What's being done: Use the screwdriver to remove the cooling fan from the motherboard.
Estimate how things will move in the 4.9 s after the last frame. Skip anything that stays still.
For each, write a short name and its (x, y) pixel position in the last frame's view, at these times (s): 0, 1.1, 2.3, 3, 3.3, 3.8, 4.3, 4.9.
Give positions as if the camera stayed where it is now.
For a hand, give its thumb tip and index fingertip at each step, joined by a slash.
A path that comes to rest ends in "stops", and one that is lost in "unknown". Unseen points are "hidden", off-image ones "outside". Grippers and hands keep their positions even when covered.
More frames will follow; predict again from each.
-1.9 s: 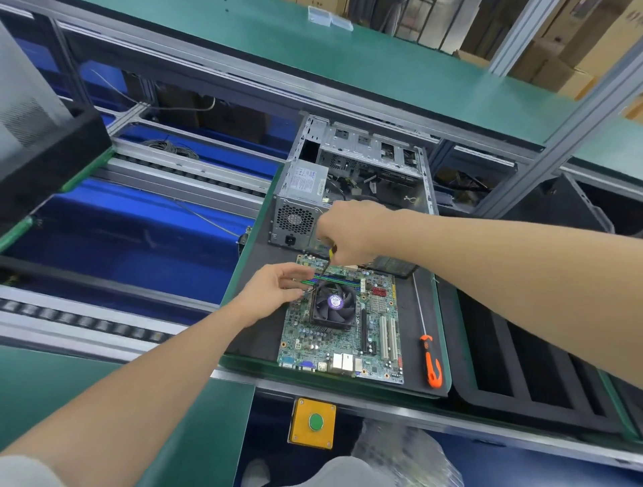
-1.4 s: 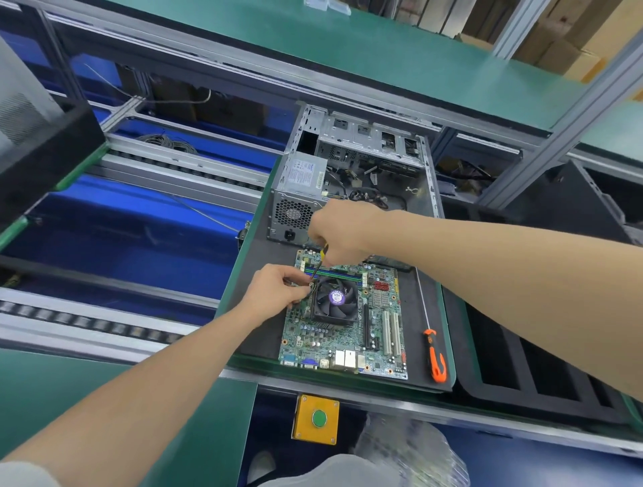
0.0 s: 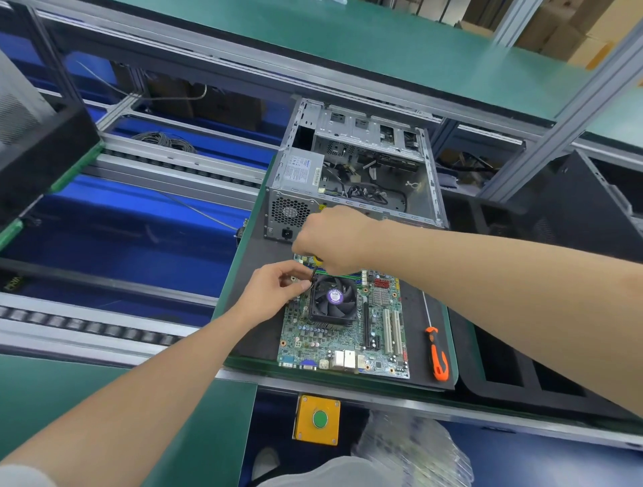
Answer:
right hand: (326, 251)/(319, 252) (306, 250)/(343, 258) (316, 249)/(316, 251) (311, 247)/(311, 252) (307, 255)/(335, 259) (310, 258)/(321, 241) (318, 252)/(315, 252) (316, 255)/(313, 252)

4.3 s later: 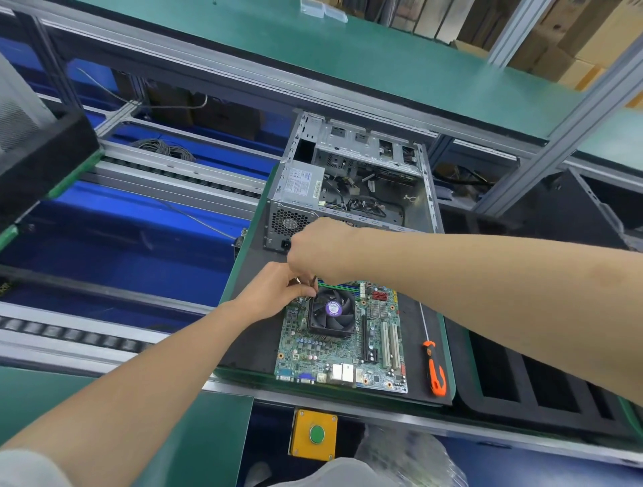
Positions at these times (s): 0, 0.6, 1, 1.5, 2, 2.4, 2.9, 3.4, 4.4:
black cooling fan with heatsink: (332, 311) (332, 311) (335, 310) (345, 317) (345, 320) (345, 319) (348, 317) (342, 327) (340, 330)
left hand: (311, 291)/(310, 292) (315, 293)/(309, 288) (331, 341)/(328, 287) (358, 347)/(371, 296) (356, 347)/(360, 324) (354, 348)/(360, 324) (367, 340)/(369, 327) (368, 325)/(371, 325) (370, 326)/(373, 325)
right hand: (319, 265)/(315, 265) (316, 268)/(313, 264) (367, 246)/(365, 248) (383, 314)/(396, 298) (381, 316)/(395, 304) (374, 314)/(385, 303) (374, 306)/(383, 301) (377, 305)/(396, 313) (378, 305)/(377, 308)

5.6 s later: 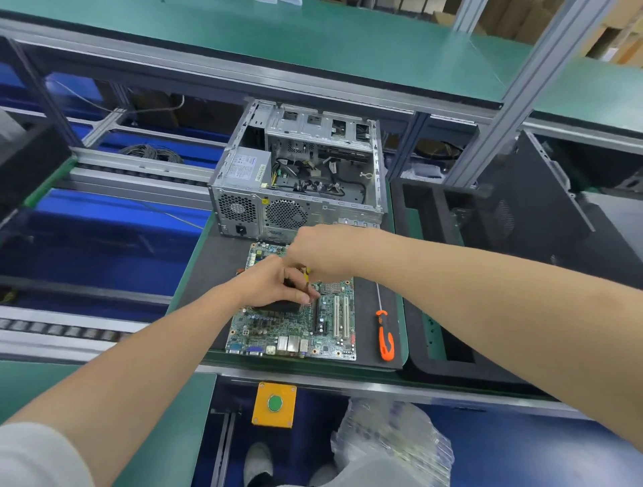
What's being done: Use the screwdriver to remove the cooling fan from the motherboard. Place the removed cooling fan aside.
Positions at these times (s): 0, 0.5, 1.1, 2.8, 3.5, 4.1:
yellow-handled screwdriver: (306, 273) (312, 278) (309, 277) (334, 275) (475, 263) (507, 289)
black cooling fan with heatsink: (282, 302) (282, 302) (280, 302) (292, 264) (452, 275) (499, 295)
left hand: (309, 303)/(312, 298) (309, 299)/(307, 297) (308, 302)/(310, 294) (313, 272)/(293, 251) (470, 263)/(457, 269) (514, 297)/(484, 280)
right hand: (308, 265)/(310, 268) (304, 261)/(326, 263) (293, 254)/(317, 253) (338, 284)/(338, 284) (459, 297)/(466, 242) (512, 322)/(508, 280)

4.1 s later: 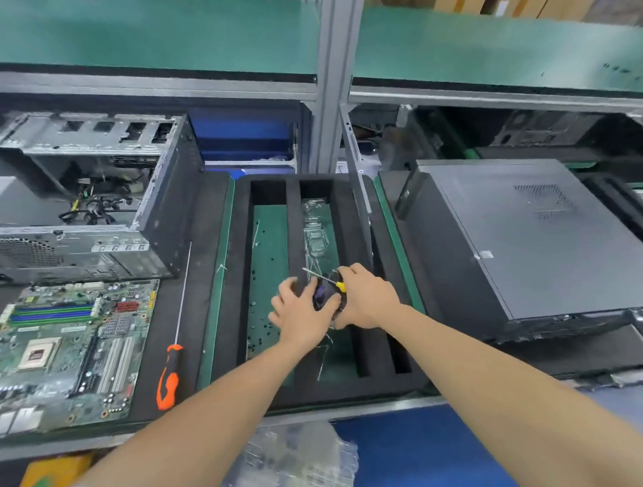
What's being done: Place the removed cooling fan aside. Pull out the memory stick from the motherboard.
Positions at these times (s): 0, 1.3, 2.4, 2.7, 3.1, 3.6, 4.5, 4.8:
yellow-handled screwdriver: (338, 285) (301, 277) (203, 310) (174, 319) stops
black cooling fan with heatsink: (327, 294) (329, 311) stops
green memory stick: hidden hidden (68, 314) (68, 314) (68, 314) (68, 314) (59, 286) (201, 258)
left hand: (338, 294)/(316, 279) (270, 294)/(255, 270) (21, 344)/(40, 321) outside outside/(5, 313) outside (7, 289)/(12, 289) (120, 285)/(127, 286)
right hand: (334, 325)/(341, 274) (291, 281)/(291, 284) (99, 334)/(108, 314) (75, 301)/(93, 292) (101, 294)/(104, 295) (113, 292)/(109, 293) (67, 293)/(68, 292) (193, 281)/(191, 279)

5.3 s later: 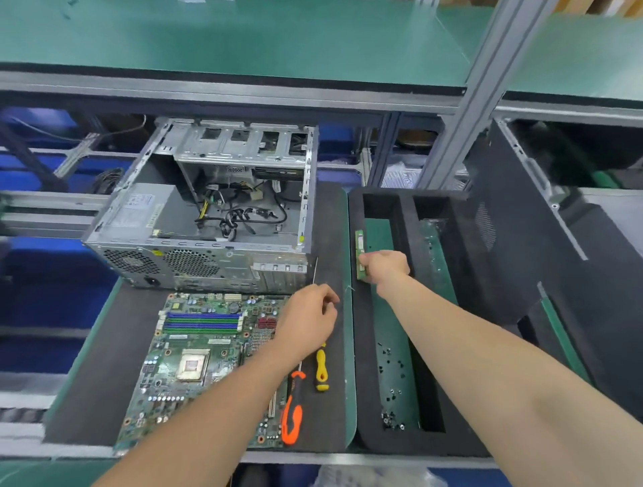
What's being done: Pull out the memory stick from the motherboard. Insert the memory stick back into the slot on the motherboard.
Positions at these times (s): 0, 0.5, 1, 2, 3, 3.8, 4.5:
square CPU chip: (192, 365) (192, 365) (192, 365) (192, 365) (192, 365) (192, 365) (174, 341)
left hand: (328, 303)/(337, 302) (261, 305)/(270, 303) (160, 325)/(151, 315) (175, 345)/(175, 314) (199, 361)/(175, 348) (199, 361)/(178, 357) (181, 334)/(162, 354)
right hand: (360, 259)/(365, 257) (344, 264)/(347, 275) (228, 317)/(250, 320) (192, 386)/(226, 331) (205, 332)/(229, 322) (205, 333)/(228, 325) (200, 386)/(214, 326)

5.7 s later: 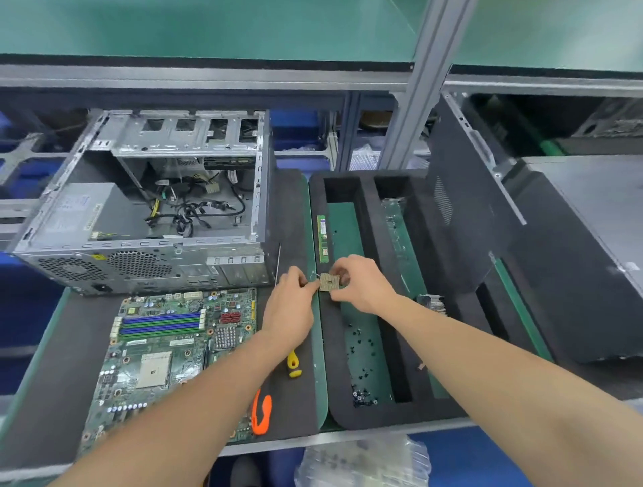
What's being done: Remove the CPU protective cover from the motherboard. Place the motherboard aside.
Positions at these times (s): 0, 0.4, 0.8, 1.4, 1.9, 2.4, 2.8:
left hand: (298, 304)/(315, 279) (281, 305)/(290, 300) (128, 358)/(145, 328) (135, 357)/(144, 323) (135, 360)/(133, 324) (127, 349)/(104, 318) (92, 341)/(87, 345)
right hand: (333, 296)/(332, 276) (307, 293)/(306, 281) (168, 365)/(183, 340) (156, 384)/(169, 344) (150, 387)/(172, 345) (159, 461)/(165, 426) (121, 453)/(123, 404)

